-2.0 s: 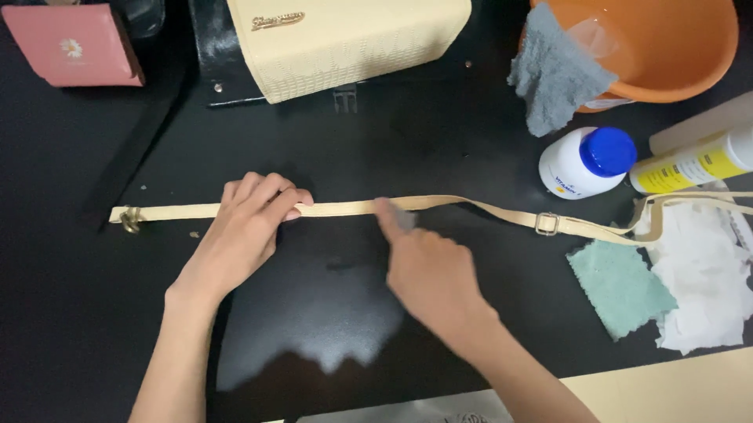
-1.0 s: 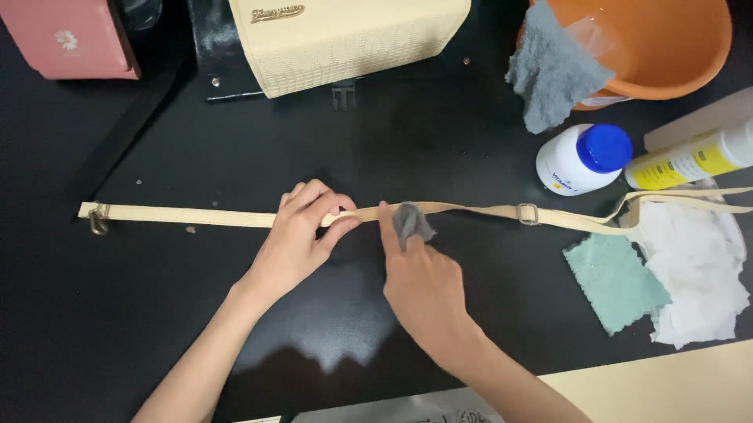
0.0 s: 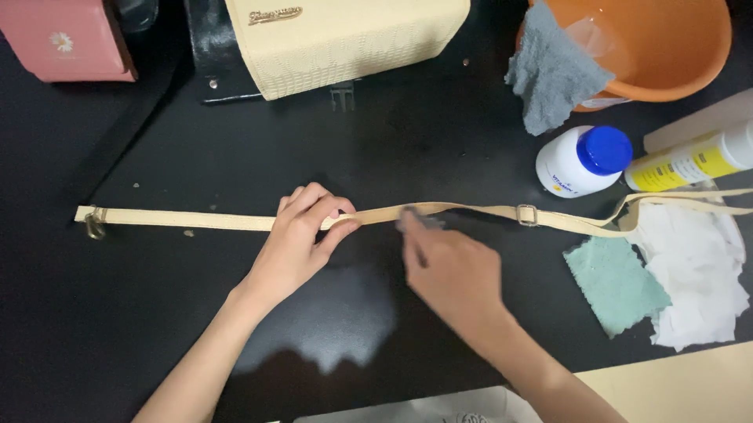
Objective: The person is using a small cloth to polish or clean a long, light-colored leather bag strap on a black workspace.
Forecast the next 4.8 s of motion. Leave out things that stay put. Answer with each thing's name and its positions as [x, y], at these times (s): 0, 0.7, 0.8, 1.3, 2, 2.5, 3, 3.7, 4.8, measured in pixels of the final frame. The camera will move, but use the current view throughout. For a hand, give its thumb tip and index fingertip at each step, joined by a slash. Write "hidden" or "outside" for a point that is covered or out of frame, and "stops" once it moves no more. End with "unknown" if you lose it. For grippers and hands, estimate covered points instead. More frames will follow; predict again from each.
cream leather bag strap: [440, 207] [422, 208] [434, 207] [437, 205] [428, 205] [429, 204] [430, 201] [428, 200] [425, 216]
small gray-purple polishing cloth: [420, 221] [457, 211] [421, 222] [431, 220] [494, 218] [499, 216] [515, 211] [531, 205] [529, 203]
right hand: [411, 238]/[410, 227] [437, 225]/[436, 202] [411, 236]/[409, 213] [419, 236]/[418, 209] [480, 210]/[482, 205] [487, 213]/[492, 215] [507, 205]/[507, 205] [520, 202]/[538, 192] [510, 219]/[509, 207]

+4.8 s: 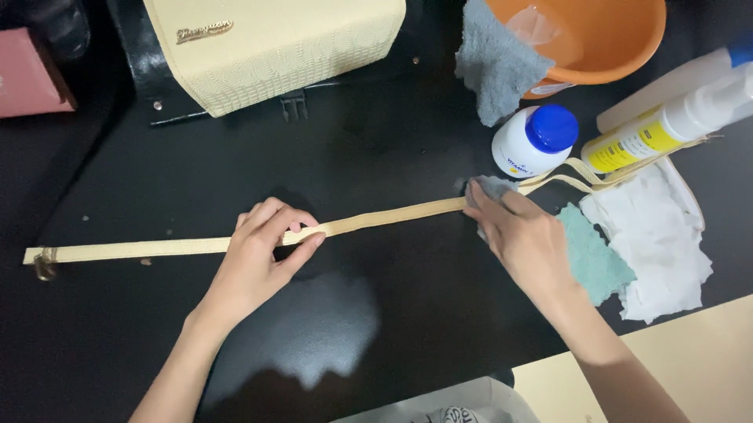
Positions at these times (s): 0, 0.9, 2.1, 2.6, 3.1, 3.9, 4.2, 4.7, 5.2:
cream leather bag strap: [388, 216] [393, 222] [378, 223] [469, 189] [253, 248] [287, 258] [311, 244] [308, 249] [303, 249]
small gray-purple polishing cloth: [491, 193] [595, 220] [627, 222] [683, 229] [624, 216] [535, 182] [585, 186] [558, 175] [330, 245]
left hand: [318, 241]/[316, 234] [356, 247]/[349, 221] [470, 213]/[459, 187] [458, 185]/[452, 202] [240, 241]/[240, 267] [279, 256]/[284, 252] [306, 246]/[309, 246] [304, 246]/[303, 260] [295, 246]/[296, 268]
right hand: [474, 210]/[472, 198] [606, 189]/[601, 177] [662, 187]/[636, 182] [741, 193]/[692, 180] [660, 188]/[634, 190] [544, 205]/[529, 194] [575, 184]/[577, 188] [537, 190]/[541, 174] [345, 278]/[319, 242]

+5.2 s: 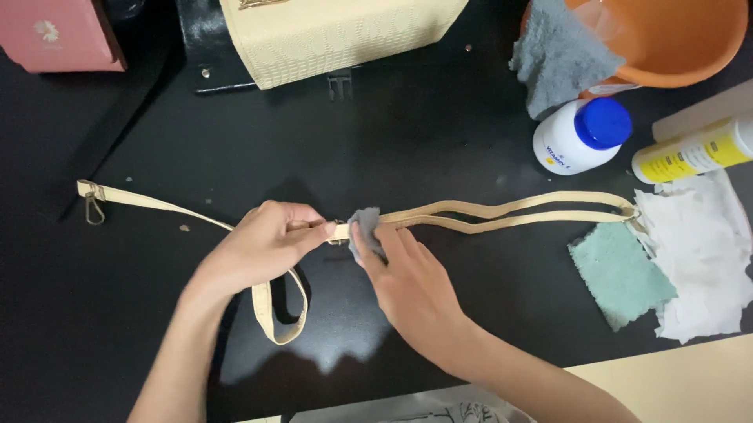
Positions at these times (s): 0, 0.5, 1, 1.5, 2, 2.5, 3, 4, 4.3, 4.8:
small gray-purple polishing cloth: [365, 231] [350, 233] [410, 234] [405, 234] [479, 209] [486, 230] [527, 225] [534, 227] [532, 232] [527, 245]
left hand: [332, 229]/[331, 251] [330, 231]/[325, 247] [343, 241]/[353, 212] [349, 238]/[363, 220] [342, 240]/[358, 223] [344, 238]/[359, 220] [349, 237]/[358, 218] [345, 239]/[361, 217] stops
right hand: [376, 266]/[355, 227] [377, 267]/[341, 229] [409, 241]/[396, 210] [404, 238]/[394, 215] [468, 216]/[461, 192] [480, 222]/[466, 208] [520, 194]/[513, 183] [489, 207]/[484, 195] [495, 212]/[493, 202] [499, 220]/[488, 207]

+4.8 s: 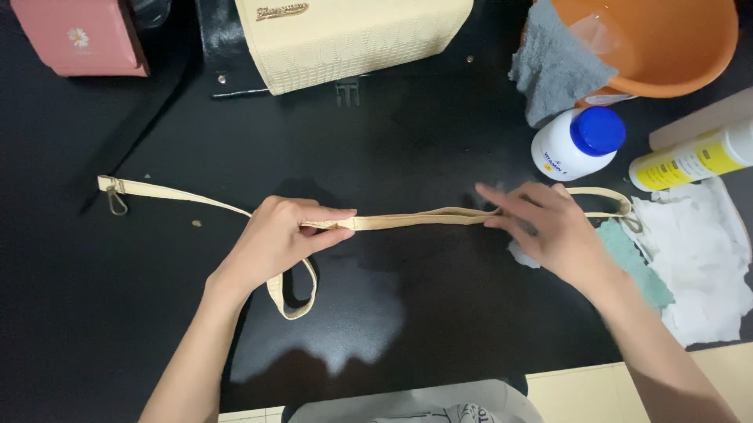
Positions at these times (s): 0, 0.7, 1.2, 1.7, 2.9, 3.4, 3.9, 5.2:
cream leather bag strap: [353, 223] [355, 226] [359, 227] [377, 223] [339, 224] [336, 221] [333, 222] [359, 221]
small gray-purple polishing cloth: [524, 247] [525, 251] [524, 246] [520, 245] [372, 239] [372, 240] [374, 243] [401, 242]
left hand: [345, 236]/[360, 216] [347, 241]/[359, 219] [346, 240]/[360, 216] [348, 237]/[378, 220] [351, 236]/[345, 229] [352, 234]/[351, 222] stops
right hand: [497, 222]/[487, 210] [497, 238]/[478, 210] [495, 221]/[475, 203] [495, 220]/[470, 211] [368, 228]/[366, 220] [364, 226]/[361, 219] [369, 228]/[362, 224] [392, 224]/[387, 229]

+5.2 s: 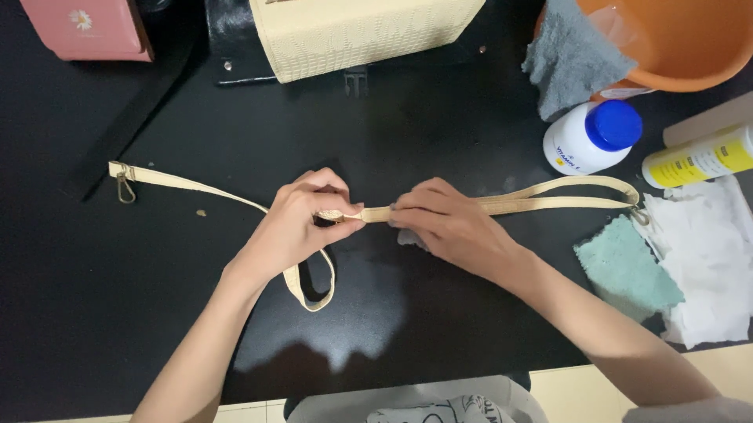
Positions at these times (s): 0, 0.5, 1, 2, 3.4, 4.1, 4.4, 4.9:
cream leather bag strap: [367, 214] [367, 216] [365, 217] [378, 213] [395, 212] [394, 210] [361, 213] [394, 211]
small gray-purple polishing cloth: [409, 236] [432, 230] [429, 228] [466, 220] [463, 224] [463, 224] [418, 231] [479, 224]
left hand: [359, 226]/[361, 220] [357, 227]/[361, 220] [358, 228]/[357, 224] [365, 228]/[374, 210] [386, 220]/[391, 214] stops
right hand: [401, 217]/[396, 222] [425, 215]/[412, 223] [419, 203]/[416, 219] [462, 209]/[453, 219] [450, 212]/[442, 213] [450, 214]/[444, 215] [404, 216]/[404, 217] [466, 211]/[458, 211]

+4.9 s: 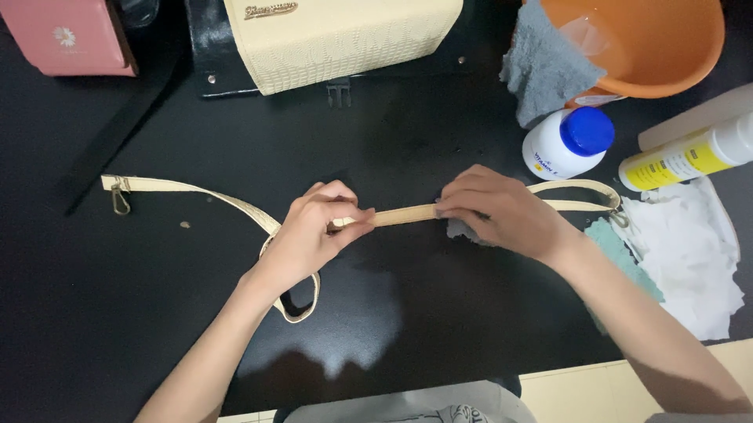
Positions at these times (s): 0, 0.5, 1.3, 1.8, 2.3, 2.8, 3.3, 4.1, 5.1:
cream leather bag strap: [379, 219] [379, 218] [397, 214] [332, 223] [326, 226] [323, 228] [313, 228] [307, 230] [376, 221]
small gray-purple polishing cloth: [462, 229] [418, 235] [473, 226] [472, 224] [473, 224] [472, 225] [435, 234] [428, 241] [457, 238]
left hand: [369, 226]/[374, 223] [369, 226]/[373, 223] [375, 232]/[387, 223] [421, 219]/[423, 216] [418, 224]/[413, 217] [412, 225]/[413, 218] [406, 229]/[403, 218] [400, 231]/[401, 223] [402, 234]/[402, 202]
right hand: [450, 217]/[442, 217] [409, 222]/[404, 224] [464, 213]/[458, 214] [467, 212]/[459, 212] [468, 212]/[460, 212] [463, 215]/[456, 211] [425, 213]/[421, 210] [418, 222]/[416, 218] [448, 220]/[448, 215]

